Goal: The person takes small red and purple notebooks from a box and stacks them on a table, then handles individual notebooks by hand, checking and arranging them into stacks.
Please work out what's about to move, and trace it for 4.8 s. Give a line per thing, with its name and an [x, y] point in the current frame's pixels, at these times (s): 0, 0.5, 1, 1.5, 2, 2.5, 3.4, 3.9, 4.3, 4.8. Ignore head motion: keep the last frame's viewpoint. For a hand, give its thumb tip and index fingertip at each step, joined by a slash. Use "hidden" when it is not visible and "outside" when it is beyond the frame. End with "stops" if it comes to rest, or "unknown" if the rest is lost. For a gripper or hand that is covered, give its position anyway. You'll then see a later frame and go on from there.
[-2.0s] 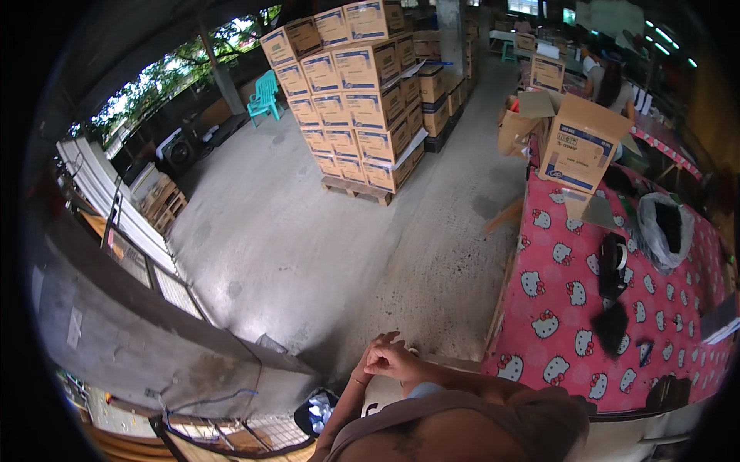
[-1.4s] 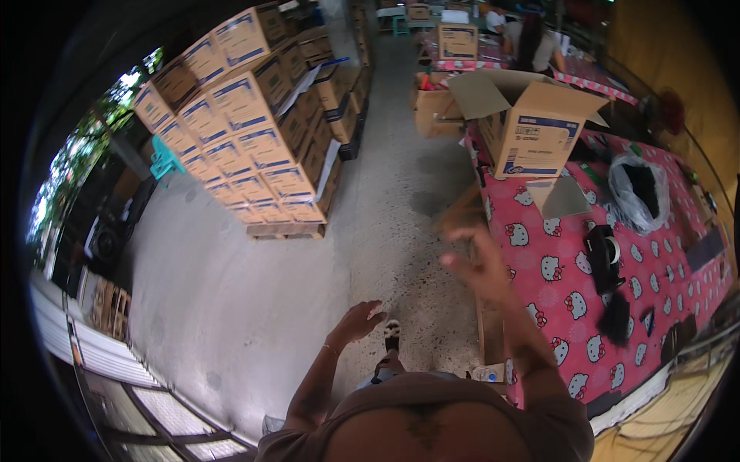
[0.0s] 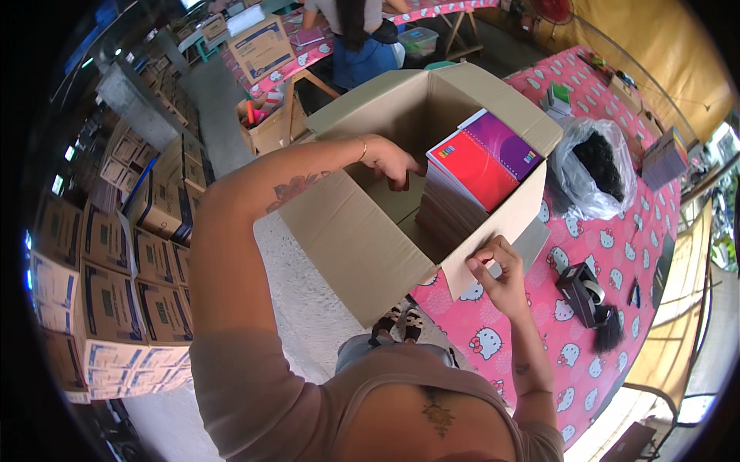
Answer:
stack of red notebooks: [465, 179] [465, 179] [465, 179] [465, 179] [465, 179] [465, 179] [465, 179] [457, 175] stops
left hand: [397, 193]/[418, 179] [402, 200]/[418, 195] [419, 201]/[423, 200] [425, 186]/[430, 190] [427, 190]/[432, 193] [426, 192]/[426, 195] [413, 206]/[413, 208] [415, 218]/[412, 200] [415, 209]/[416, 197] [420, 210]/[428, 203]
right hand: [470, 264]/[475, 262] [471, 261]/[479, 268] [471, 261]/[479, 266] [473, 263]/[480, 268] [471, 262]/[477, 267] [472, 262]/[479, 267] [482, 259]/[487, 260] [456, 193]/[461, 141] [454, 201]/[455, 154] [452, 201]/[454, 157]

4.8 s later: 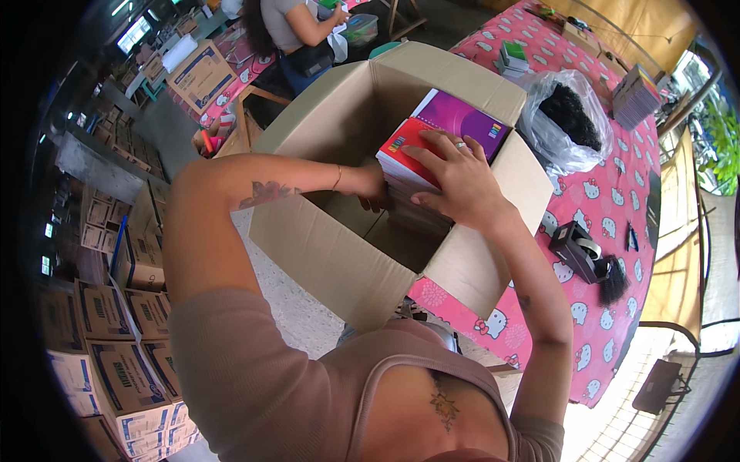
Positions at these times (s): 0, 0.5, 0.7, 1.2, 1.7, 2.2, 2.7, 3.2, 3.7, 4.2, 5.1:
stack of red notebooks: [416, 164] [420, 164] [419, 164] [415, 163] [411, 160] [416, 155] [417, 147] [395, 142] [287, 145] [398, 364] [504, 345]
left hand: [392, 206]/[398, 196] [388, 202]/[390, 201] [386, 204]/[388, 200] [375, 196]/[372, 196] [390, 162]/[394, 179] [404, 158]/[410, 172] [407, 162]/[413, 172] [388, 145]/[399, 153] [319, 130]/[345, 123] [397, 221]/[424, 196] [504, 331]/[511, 321]
right hand: [420, 196]/[411, 148] [417, 197]/[411, 149] [415, 196]/[409, 149] [412, 196]/[408, 147] [410, 194]/[407, 142] [416, 190]/[414, 136] [427, 184]/[415, 128] [410, 186]/[387, 124] [314, 183]/[239, 140] [486, 402]/[466, 418] [518, 367]/[514, 359]

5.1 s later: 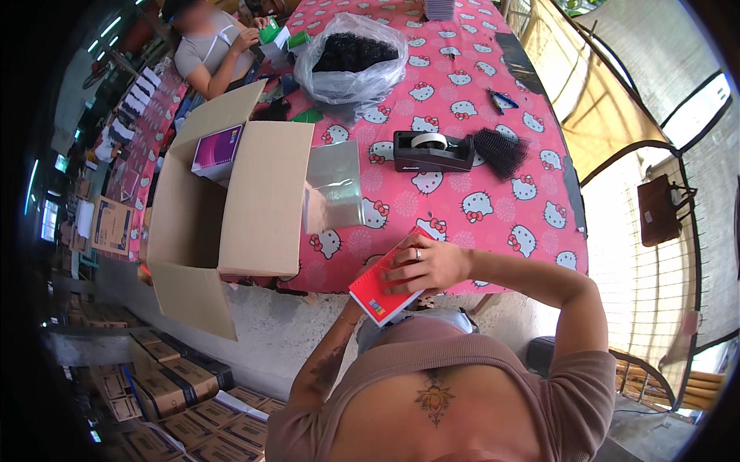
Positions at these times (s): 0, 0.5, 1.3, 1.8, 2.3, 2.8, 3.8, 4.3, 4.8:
stack of red notebooks: [393, 283] [405, 276] [404, 275] [406, 289] [412, 285] [412, 275] [458, 154] [461, 76] [466, 88]
left hand: [396, 270]/[403, 256] [375, 263]/[382, 233] [374, 243]/[393, 245] [383, 258]/[408, 260] [393, 259]/[396, 241] [407, 287]/[415, 275] [449, 143]/[451, 134] [455, 61]/[463, 67] [467, 71]/[472, 77]
right hand: [423, 296]/[391, 292] [450, 284]/[460, 233] [450, 260]/[420, 256] [443, 283]/[423, 285] [447, 275]/[417, 276] [439, 279]/[420, 280] [497, 158]/[477, 164] [479, 82]/[458, 93] [475, 102]/[477, 119]

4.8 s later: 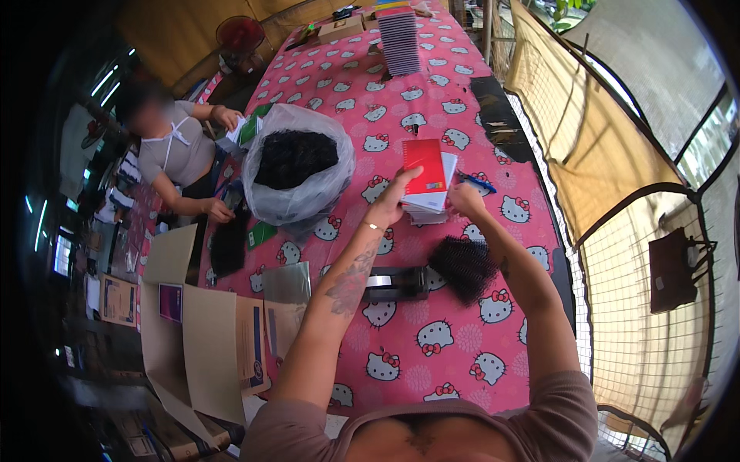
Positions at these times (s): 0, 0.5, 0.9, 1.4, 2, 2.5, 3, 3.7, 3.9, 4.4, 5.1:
open cardboard box: [202, 344] [202, 344] [202, 344] [190, 344] [186, 332] [190, 331] [194, 332] [204, 333] stops
stack of red notebooks: hidden hidden [194, 357] [194, 357] [196, 342] [198, 344] [162, 351] [130, 454] [190, 446] [356, 420] [365, 441]
left hand: [419, 165]/[430, 167] [212, 29]/[234, 26] [128, 325]/[126, 312] [213, 346]/[218, 335] [216, 332]/[238, 335] [223, 339]/[239, 337] [188, 342]/[198, 337] [169, 423]/[158, 394] outside/[179, 403] [227, 331]/[218, 332] [235, 344]/[241, 338]
right hand: [446, 184]/[451, 202] [436, 169]/[435, 154] [218, 409]/[197, 394] [216, 411]/[191, 398] [216, 410]/[192, 405] [218, 411]/[197, 406] [214, 414]/[193, 405] outside/[171, 364] [269, 456]/[245, 374] [379, 411]/[333, 376] [383, 419]/[341, 387]

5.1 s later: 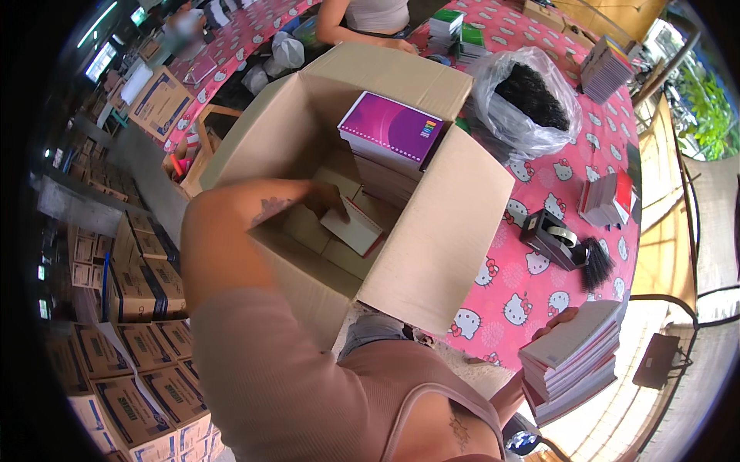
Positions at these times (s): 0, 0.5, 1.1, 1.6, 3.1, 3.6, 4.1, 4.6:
stack of red notebooks: [607, 200] [607, 200] [607, 200] [607, 200] [607, 200] [607, 200] [607, 200] [571, 170]
stack of red notebooks: [572, 360] [563, 363] [584, 421] [603, 432] [662, 379] [676, 311] [655, 244] [640, 222]
thin bunch of red and white notebooks: [353, 225] [621, 356] [628, 438] [651, 411] [679, 376] hidden hidden hidden
left hand: [346, 222]/[346, 217] [355, 159]/[345, 128] [604, 419]/[604, 407] [647, 406]/[662, 401] [663, 382]/[674, 379] [691, 322]/[683, 299] [603, 228]/[600, 225] [571, 193]/[561, 188]
right hand: [590, 341]/[584, 306] [577, 356]/[575, 329] [596, 417]/[603, 397] [612, 433]/[621, 407] [668, 371]/[669, 352] [687, 312]/[678, 294] [667, 236]/[652, 227] [653, 210]/[639, 206]

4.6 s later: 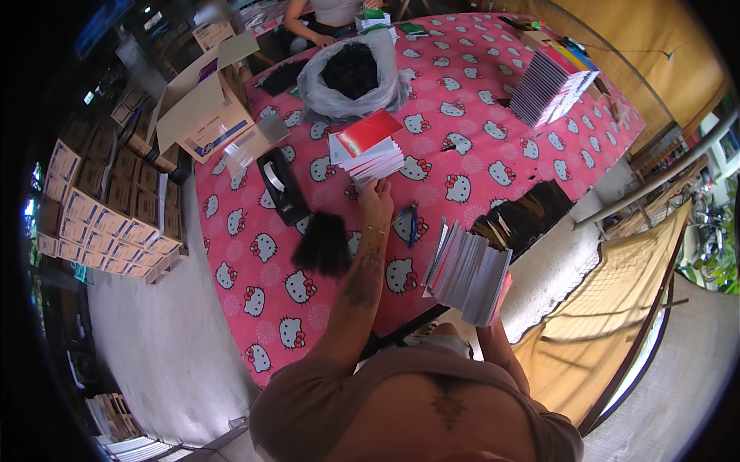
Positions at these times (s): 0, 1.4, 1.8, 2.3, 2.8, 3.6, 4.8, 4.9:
stack of red notebooks: [368, 147] [363, 127] stops
stack of red notebooks: [469, 273] [396, 189] [403, 178] [371, 193] [377, 194] [384, 189] stops
green plastic stool: hidden hidden hidden hidden hidden hidden [532, 252] [512, 266]
left hand: [374, 179]/[372, 173] [388, 192]/[381, 186] [394, 190]/[385, 187] [370, 219]/[368, 221] [425, 259]/[401, 240] [402, 196]/[395, 173] [442, 282]/[437, 257] [444, 282]/[437, 259]
right hand: [509, 272]/[484, 252] [408, 157]/[391, 173] [397, 154]/[387, 165] [351, 183]/[350, 183] [357, 192]/[353, 191] [545, 255]/[540, 251] [510, 242]/[501, 237] [512, 267]/[501, 271]

